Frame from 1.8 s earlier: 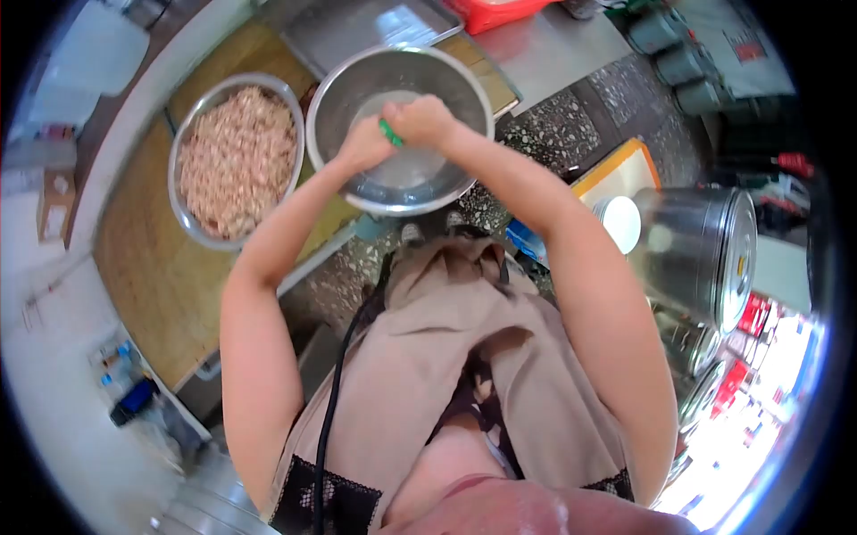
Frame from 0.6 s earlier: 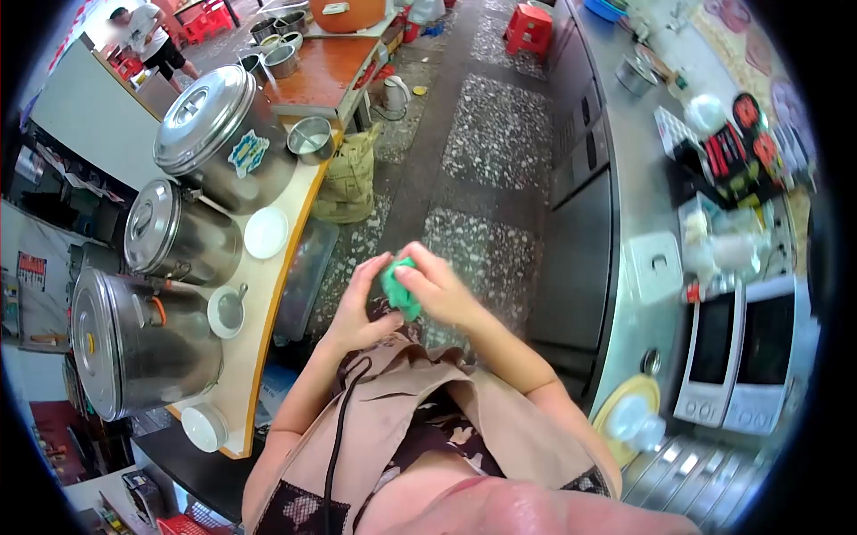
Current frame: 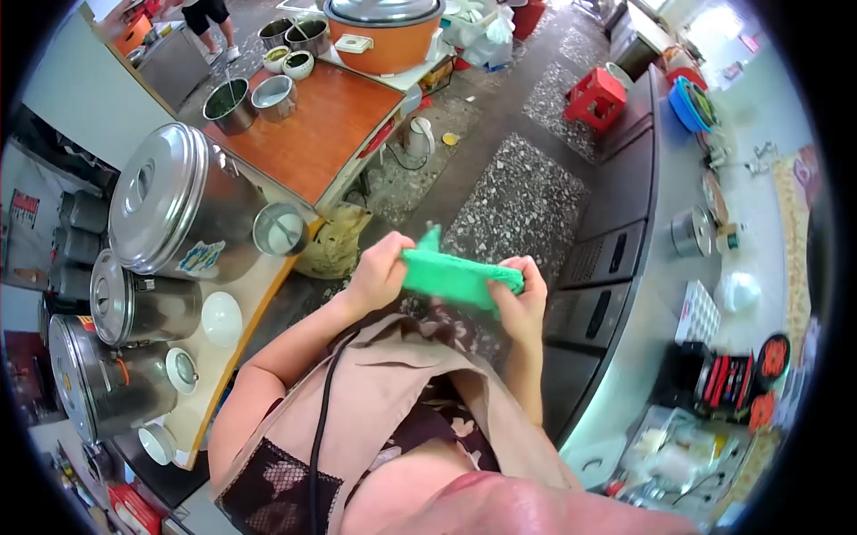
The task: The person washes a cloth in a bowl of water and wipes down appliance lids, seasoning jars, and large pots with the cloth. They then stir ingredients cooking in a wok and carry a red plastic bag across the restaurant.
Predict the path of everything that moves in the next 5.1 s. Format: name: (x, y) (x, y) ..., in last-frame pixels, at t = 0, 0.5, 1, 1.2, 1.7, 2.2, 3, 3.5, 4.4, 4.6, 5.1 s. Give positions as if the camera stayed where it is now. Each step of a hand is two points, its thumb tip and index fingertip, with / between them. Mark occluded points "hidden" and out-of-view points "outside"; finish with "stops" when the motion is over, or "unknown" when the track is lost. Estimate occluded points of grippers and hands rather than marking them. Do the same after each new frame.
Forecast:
green cleaning cloth: (455, 278) (494, 54) outside outside outside outside outside outside outside outside (327, 9)
left hand: (406, 265)/(410, 257) (461, 59)/(457, 49) outside outside outside outside outside outside outside outside outside
right hand: (489, 280)/(501, 282) (516, 54)/(511, 56) outside outside outside outside (381, 8)/(365, 3) (394, 10)/outside outside outside (325, 32)/(319, 24)

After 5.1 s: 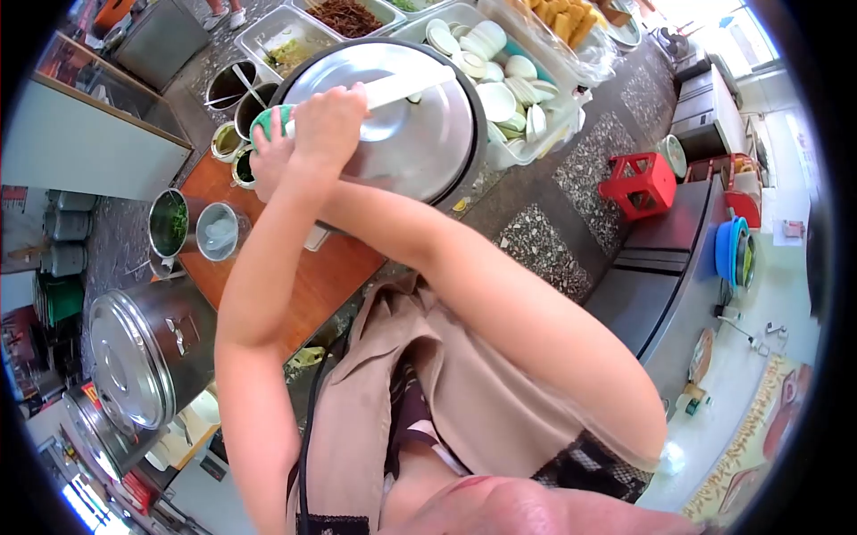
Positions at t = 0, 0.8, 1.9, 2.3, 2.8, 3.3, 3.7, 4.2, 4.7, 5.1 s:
green cleaning cloth: (272, 124) (463, 53) (450, 158) (332, 315) (301, 265) (296, 264) (291, 267) (301, 284) stops
white jar of dark green seasoning: (245, 170) (245, 170) (245, 170) (245, 170) (245, 170) (245, 170) (258, 186) (287, 258) stops
left hand: (359, 105)/(353, 102) (353, 110)/(356, 83) (356, 116)/(355, 97) (237, 268)/(233, 260) (272, 286)/(274, 279) (256, 186)/(253, 194) (263, 199)/(260, 193) (290, 274)/(283, 259) (292, 266)/(268, 258) (290, 263)/(268, 247)
right hand: (265, 187)/(256, 165) (451, 35)/(459, 46) (452, 161)/(451, 140) (352, 269)/(355, 256) (288, 240)/(286, 223) (293, 249)/(289, 228) (290, 229)/(292, 222) (303, 254)/(307, 249) (302, 258)/(309, 253) (303, 247)/(305, 243)

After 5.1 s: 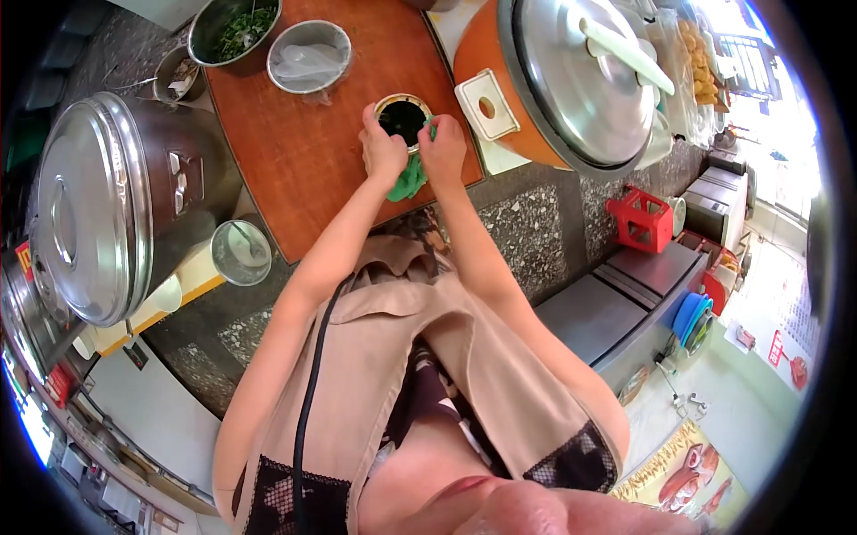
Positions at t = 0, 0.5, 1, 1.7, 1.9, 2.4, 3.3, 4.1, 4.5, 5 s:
green cleaning cloth: (411, 171) (403, 168) (402, 175) (399, 172) (407, 169) (406, 175) (398, 188) stops
white jar of dark green seasoning: (402, 123) (390, 123) (380, 127) (376, 133) (373, 137) (376, 135) (377, 153) stops
left hand: (392, 136)/(369, 105) (368, 122)/(388, 88) (371, 142)/(344, 121) (365, 140)/(333, 124) (370, 155)/(341, 136) (359, 147)/(349, 116) (360, 161)/(351, 134) (363, 150)/(357, 144) (359, 123)/(362, 116) (375, 123)/(368, 119)
right hand: (428, 126)/(436, 123) (409, 111)/(413, 105) (406, 128)/(414, 125) (401, 131)/(406, 124) (399, 142)/(404, 136) (390, 119)/(385, 115) (395, 134)/(392, 130) (417, 129)/(419, 123) (416, 134)/(418, 128) (405, 139)/(411, 133)

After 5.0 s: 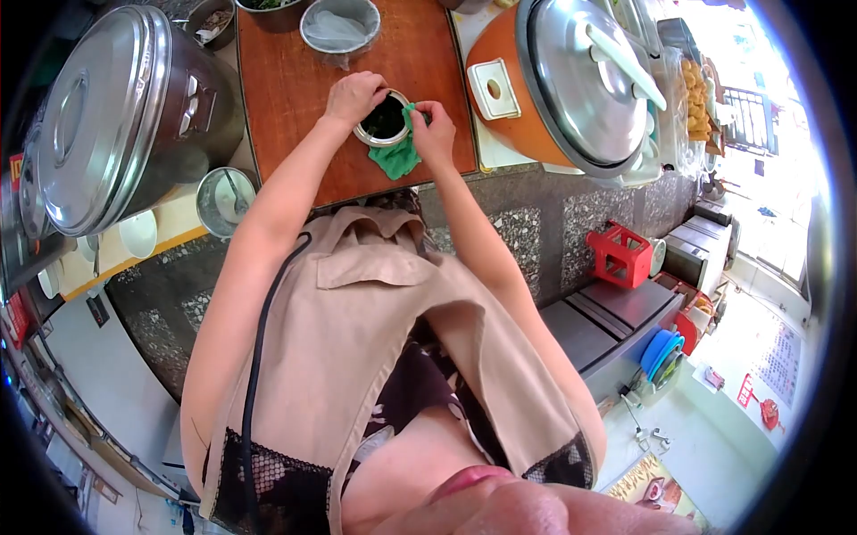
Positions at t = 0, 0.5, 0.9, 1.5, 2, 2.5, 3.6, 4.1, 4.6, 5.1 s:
green cleaning cloth: (399, 152) (407, 144) (414, 145) (432, 115) (376, 95) (401, 120) (430, 28) (426, 35) (419, 28) (386, 36)
white jar of dark green seasoning: (383, 118) (385, 119) (385, 119) (381, 117) (381, 128) (381, 123) (296, 145) stops
left hand: (387, 93)/(381, 88) (377, 115)/(376, 110) (380, 121)/(377, 115) (362, 124)/(352, 116) (356, 118)/(352, 112) (357, 116)/(349, 117) (287, 145)/(286, 139) stops
right hand: (412, 112)/(419, 108) (431, 114)/(434, 109) (420, 153)/(425, 138) (435, 108)/(436, 99) (381, 93)/(374, 79) (395, 106)/(407, 101) (418, 18)/(436, 10) (447, 35)/(463, 18) (409, 23)/(436, 15) (386, 44)/(378, 24)

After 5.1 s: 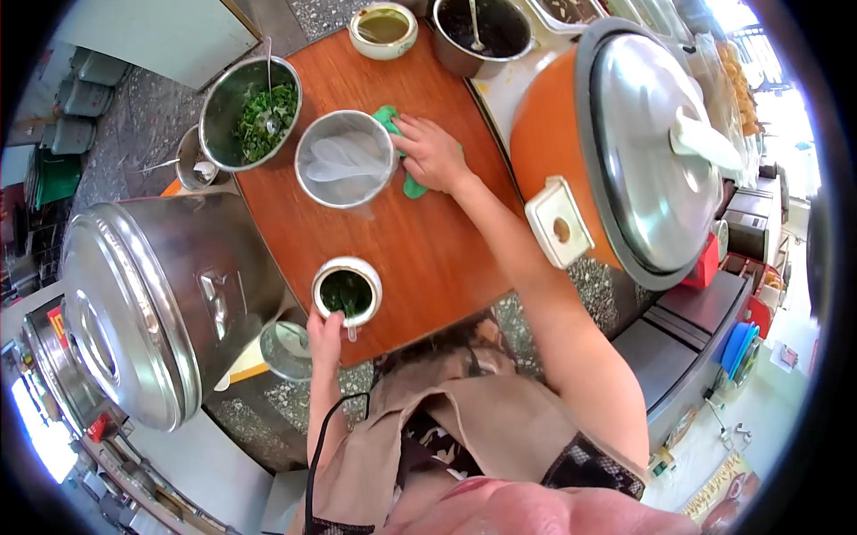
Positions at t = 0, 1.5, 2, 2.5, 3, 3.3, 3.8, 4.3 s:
green cleaning cloth: (404, 150) (486, 247) stops
white jar of dark green seasoning: (347, 292) (421, 100) stops
left hand: (338, 314)/(335, 295) (442, 25)/(448, 42) (450, 25)/(449, 32) (451, 21)/(452, 24) (452, 16)/(454, 18) (461, 10)/(461, 14) outside (321, 96)/(301, 82)
right hand: (409, 159)/(390, 137) (495, 264)/(494, 236) (489, 265)/(490, 237) stops

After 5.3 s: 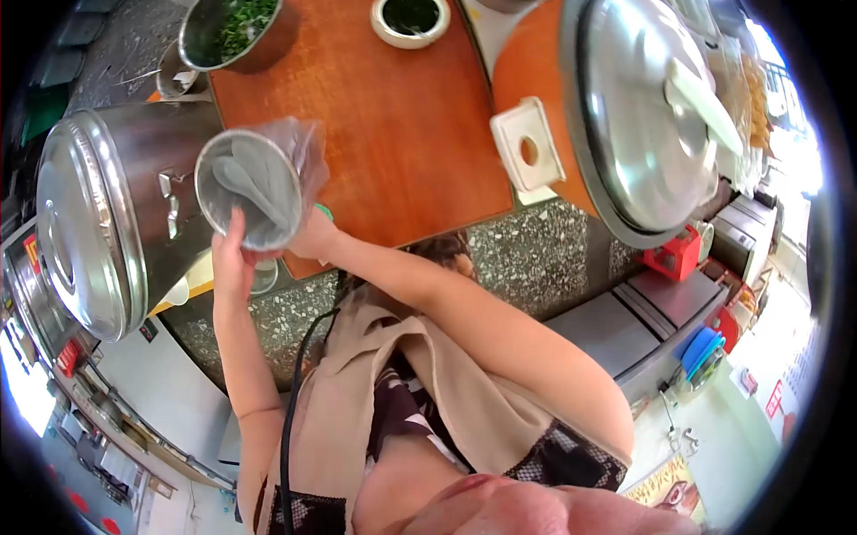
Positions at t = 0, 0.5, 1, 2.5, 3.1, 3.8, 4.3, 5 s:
green cleaning cloth: (321, 214) (401, 220) (344, 182) (326, 47) (225, 42) (345, 267) (598, 364) (585, 336)
plastic-lined steel cup of spoons: (257, 187) (400, 128) (468, 169) stops
steel pot of chopped greens: (236, 31) (236, 31) (236, 31) (217, 39) (219, 231) (253, 194) (257, 125) (254, 196)
left hand: (235, 207)/(250, 198) (375, 140)/(387, 149) (452, 173)/(430, 147) (212, 88)/(222, 79) (242, 295)/(241, 274) (254, 223)/(256, 211) (258, 142)/(273, 133) (539, 332)/(575, 308)
right hand: (278, 225)/(269, 195) (405, 193)/(414, 171) (345, 222)/(342, 195) (308, 47)/(337, 23) (212, 49)/(205, 32) (347, 283)/(330, 281) (619, 370)/(611, 349) (630, 351)/(617, 335)

